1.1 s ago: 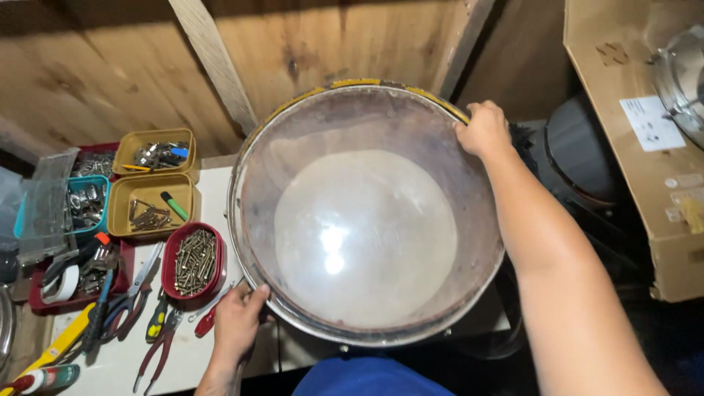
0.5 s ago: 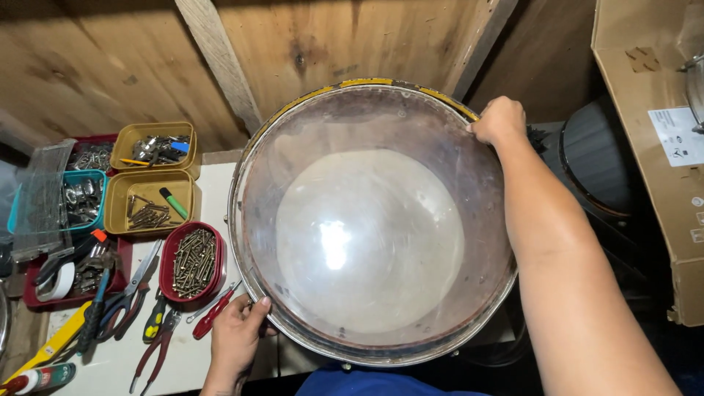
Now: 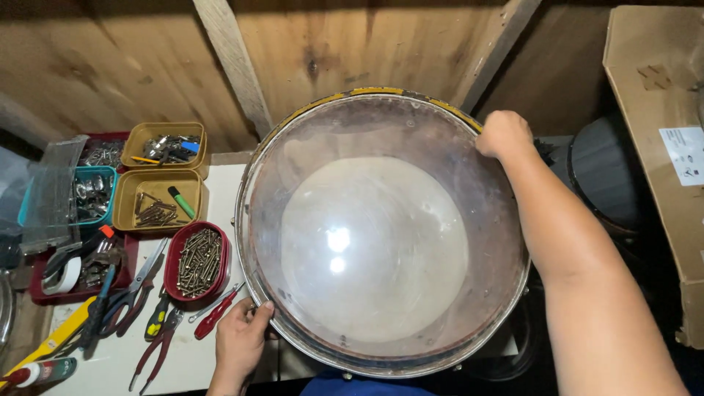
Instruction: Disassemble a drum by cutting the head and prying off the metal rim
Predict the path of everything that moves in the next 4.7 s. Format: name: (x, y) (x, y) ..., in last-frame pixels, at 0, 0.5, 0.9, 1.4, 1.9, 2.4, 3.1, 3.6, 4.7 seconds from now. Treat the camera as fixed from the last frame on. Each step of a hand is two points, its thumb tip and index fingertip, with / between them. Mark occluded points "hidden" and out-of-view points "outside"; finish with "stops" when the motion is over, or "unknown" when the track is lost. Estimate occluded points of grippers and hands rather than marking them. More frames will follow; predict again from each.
left hand: (268, 304)/(270, 308) (269, 303)/(271, 307) (271, 302)/(271, 304) (271, 306)/(266, 302) (271, 308)/(269, 309) (273, 308)/(272, 307) (276, 306)/(275, 305) (277, 306)/(277, 308) (353, 83)/(340, 86)
right hand: (486, 141)/(495, 135) (434, 113)/(446, 103) (434, 111)/(447, 102) (441, 106)/(442, 95) (422, 90)/(446, 110) (433, 74)/(446, 100) (440, 82)/(454, 102) (440, 88)/(454, 99) (534, 208)/(529, 208)

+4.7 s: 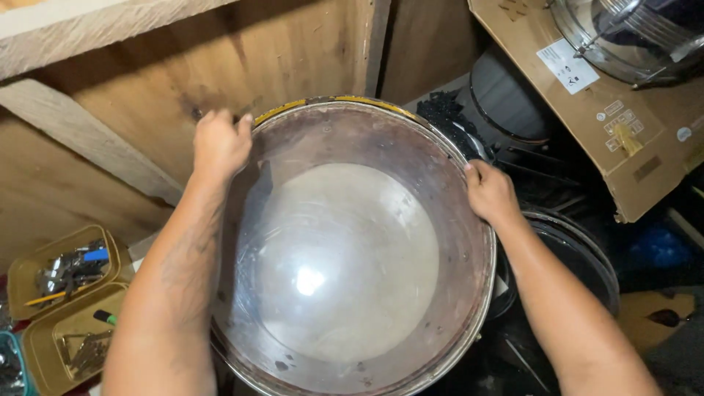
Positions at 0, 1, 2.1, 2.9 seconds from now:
left hand: (247, 119)/(233, 126) (300, 100)/(278, 116) (278, 86)/(265, 100) (193, 317)/(186, 311)
right hand: (469, 167)/(465, 167) (473, 167)/(472, 177) (476, 166)/(475, 181) (460, 169)/(464, 178)

